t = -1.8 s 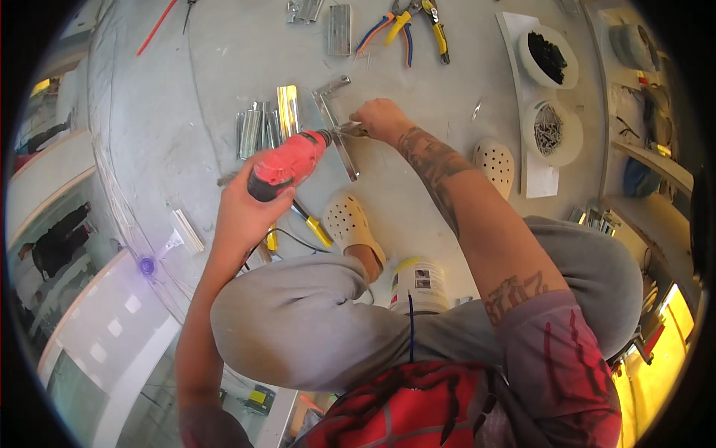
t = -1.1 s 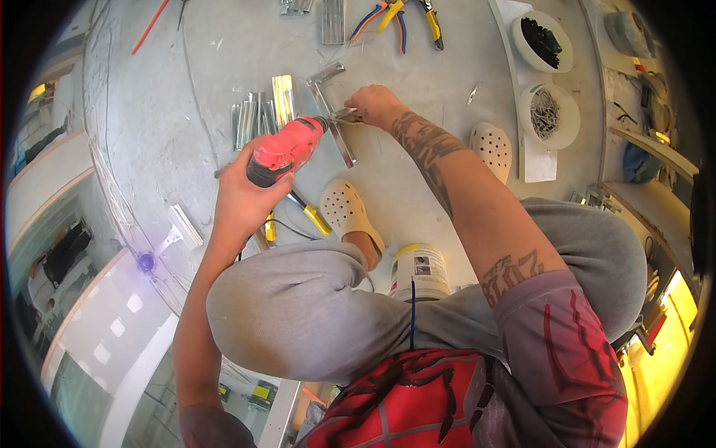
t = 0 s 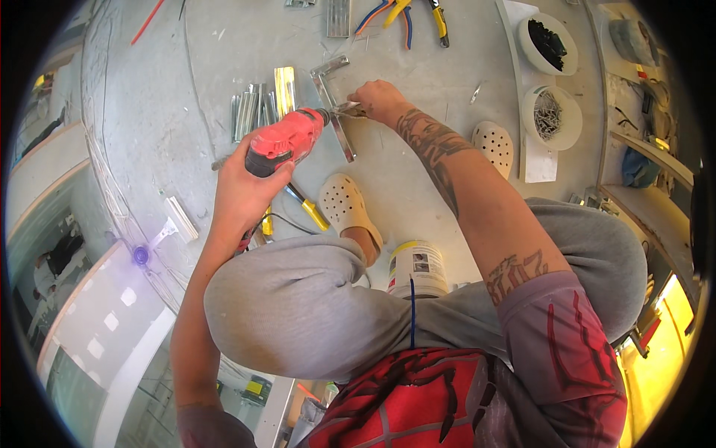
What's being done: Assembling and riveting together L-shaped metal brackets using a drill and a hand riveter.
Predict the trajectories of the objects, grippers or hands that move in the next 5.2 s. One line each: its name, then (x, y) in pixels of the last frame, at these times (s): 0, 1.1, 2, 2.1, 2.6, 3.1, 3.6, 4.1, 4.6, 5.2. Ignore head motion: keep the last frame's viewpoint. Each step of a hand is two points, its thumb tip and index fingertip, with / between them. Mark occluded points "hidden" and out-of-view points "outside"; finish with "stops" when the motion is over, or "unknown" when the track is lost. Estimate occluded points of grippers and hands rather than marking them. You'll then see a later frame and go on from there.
red electric drill: (285, 141) (273, 156) (321, 267) (314, 280) (326, 273) (332, 285) stops
locking C-clamp pliers: (350, 110) (350, 110) (377, 119) stops
yellow-handled hand riveter: hidden hidden (250, 213) (250, 213) (250, 213) (258, 210) (236, 265) (133, 357) (163, 340) (159, 331)
small silver rivet: hidden hidden hidden hidden hidden hidden (328, 57) (47, 166) (140, 175) (117, 212)
left hand: (290, 164)/(273, 135) (268, 171)/(276, 158) (351, 276)/(317, 268) (351, 281)/(316, 275) (348, 286)/(320, 282) (282, 190)/(274, 180) (243, 212)/(239, 204) (155, 290)/(97, 270) (198, 273)/(156, 245) (187, 278)/(148, 255)
right hand: (362, 102)/(357, 102) (363, 102)/(355, 100) (559, 81)/(567, 89) (540, 90)/(546, 94) (550, 99)/(554, 101) (576, 99)/(579, 97) (328, 28)/(334, 29) unknown

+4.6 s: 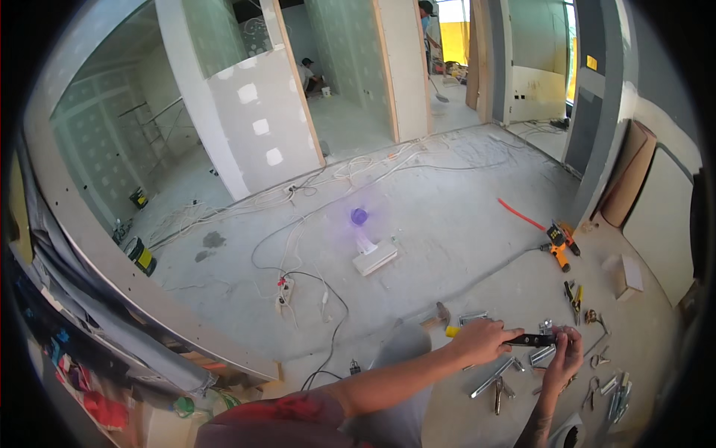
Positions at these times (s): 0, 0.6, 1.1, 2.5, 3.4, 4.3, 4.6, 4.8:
yellow-handled hand riveter: (517, 338) (507, 331) (497, 347) (511, 355) (488, 385) (486, 386) stops
small silver rivet: (556, 332) (546, 318) (537, 326) hidden hidden hidden hidden hidden
left hand: (509, 347)/(521, 327) (502, 339)/(512, 318) (492, 348)/(503, 327) (483, 355)/(476, 341) (465, 392)/(469, 390) (469, 408)/(460, 409) (470, 405)/(465, 395) (464, 407)/(456, 393)
right hand: (561, 332)/(562, 329) (553, 319)/(554, 316) (545, 319)/(546, 319) (497, 351)/(490, 338) (477, 369)/(475, 374) (490, 387)/(473, 387) (487, 384)/(474, 384) (483, 384)/(471, 383)

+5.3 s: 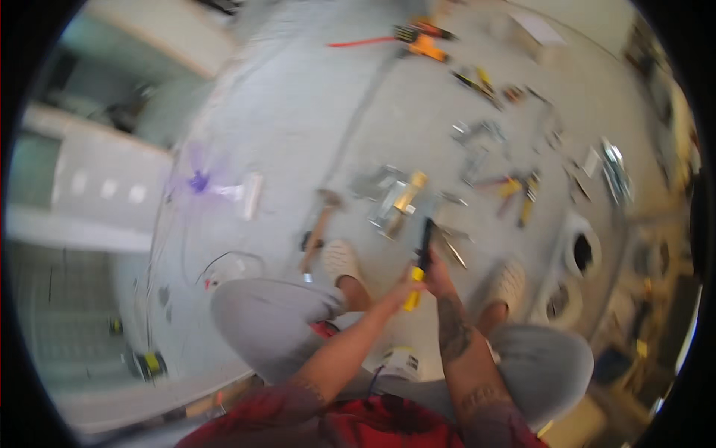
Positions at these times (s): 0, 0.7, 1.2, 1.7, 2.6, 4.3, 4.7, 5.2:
F-shaped metal bracket: (443, 218) (443, 218) (443, 218) (409, 227) (400, 225) (421, 220) (424, 164) (293, 263)
locking C-clamp pliers: (453, 250) (453, 250) (453, 250) (453, 250) (412, 247) (393, 282) (276, 207) (210, 267)
yellow-handled hand riveter: (422, 255) (396, 257) (400, 248) (358, 285) (387, 313) stops
left hand: (405, 283)/(393, 266) (398, 286)/(393, 266) (403, 275)/(401, 282) (350, 296)/(349, 306) (420, 260)/(432, 266) (410, 287)/(414, 286) (341, 216)/(319, 200) (308, 271)/(333, 202)
right hand: (411, 244)/(393, 249) (406, 241)/(392, 250) (390, 247)/(390, 250) (392, 258)/(389, 266) (423, 258)/(428, 255) (425, 222)/(429, 218) (437, 179)/(424, 187) (328, 289)/(344, 277)

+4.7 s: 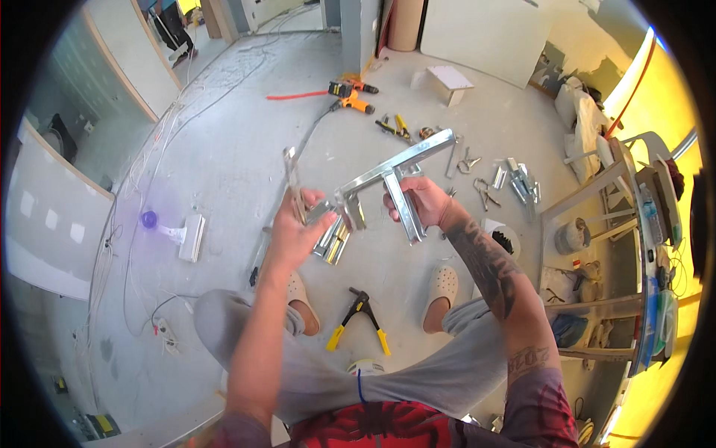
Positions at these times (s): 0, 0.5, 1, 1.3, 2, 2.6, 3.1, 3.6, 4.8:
F-shaped metal bracket: (392, 170) (317, 222) (302, 229) (326, 190) (332, 182) (394, 199) (402, 201) (415, 231) (415, 232)
locking C-clamp pliers: (295, 190) (260, 213) (233, 231) (284, 203) (300, 223) (227, 317) (255, 361) hidden (298, 385)
left hand: (331, 211)/(313, 200) (320, 236)/(336, 190) (286, 246)/(307, 213) (308, 195)/(332, 193) (331, 195)/(343, 180) (248, 320)/(209, 291) (274, 375)/(230, 350) (323, 349)/(294, 320) (393, 253)/(391, 232)
right hand: (398, 185)/(389, 193) (343, 238)/(346, 241) (319, 237)/(324, 249) (464, 128)/(455, 145) (362, 213)/(366, 177) (423, 156)/(415, 161) (428, 140)/(413, 146) (409, 159)/(400, 165) (409, 168)/(397, 164)

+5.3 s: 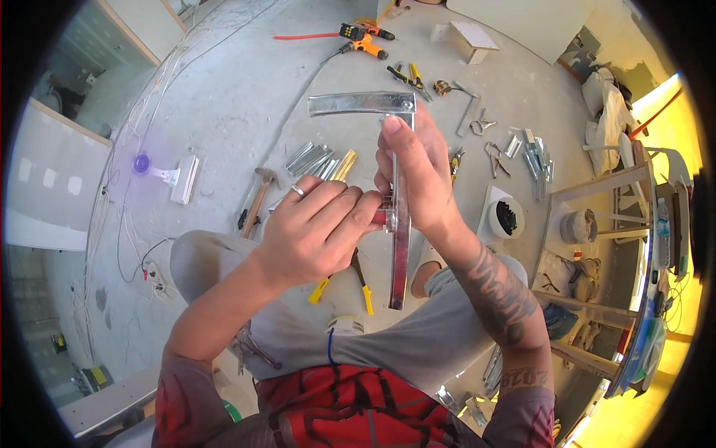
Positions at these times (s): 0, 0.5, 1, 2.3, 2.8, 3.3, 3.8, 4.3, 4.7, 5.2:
F-shaped metal bracket: (397, 202) (391, 173) (456, 128) (408, 153) (405, 160) (399, 160) (366, 146) (349, 169) (356, 145) (389, 209)
locking C-clamp pliers: (253, 347) (253, 347) (243, 333) (391, 188) (379, 183) (361, 187) (368, 210) (360, 229) (403, 177) (406, 204)
left hand: (370, 218)/(372, 190) (356, 182)/(358, 152) (264, 351)/(222, 334) (347, 216)/(353, 194) (343, 204)/(343, 196) (334, 203)/(320, 198) (324, 195)/(307, 150) (332, 217)/(343, 179) (376, 185)/(367, 180) (349, 317)/(358, 289)
right hand: (388, 115)/(380, 120) (401, 118)/(362, 123) (480, 99)/(435, 78) (429, 131)/(382, 106) (422, 131)/(380, 115) (411, 138)/(373, 113) (394, 201)/(381, 121) (387, 215)/(353, 147) (393, 216)/(409, 191) (392, 214)/(387, 214)

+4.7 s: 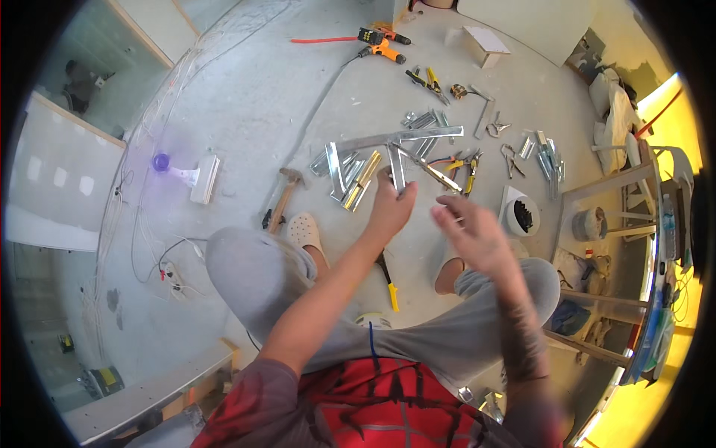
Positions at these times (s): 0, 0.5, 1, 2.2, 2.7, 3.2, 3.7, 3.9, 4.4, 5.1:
red electric drill: hidden (252, 303) hidden (365, 163) (384, 172) (387, 172) (396, 176) (391, 174) stops
F-shaped metal bracket: (389, 143) (416, 206) (398, 206) (383, 205) stops
locking C-clamp pliers: (436, 174) (434, 201) (416, 192) (412, 186) stops
left hand: (409, 182)/(399, 178) (393, 305)/(398, 279) (297, 337)/(284, 330) (331, 178)/(340, 155) (358, 188)/(366, 167) (363, 187)/(369, 167) (375, 192)/(381, 172) (371, 189)/(375, 170) stops
right hand: (431, 209)/(442, 186) (420, 211)/(414, 211) (410, 212)/(410, 204) (395, 213)/(396, 206) stops

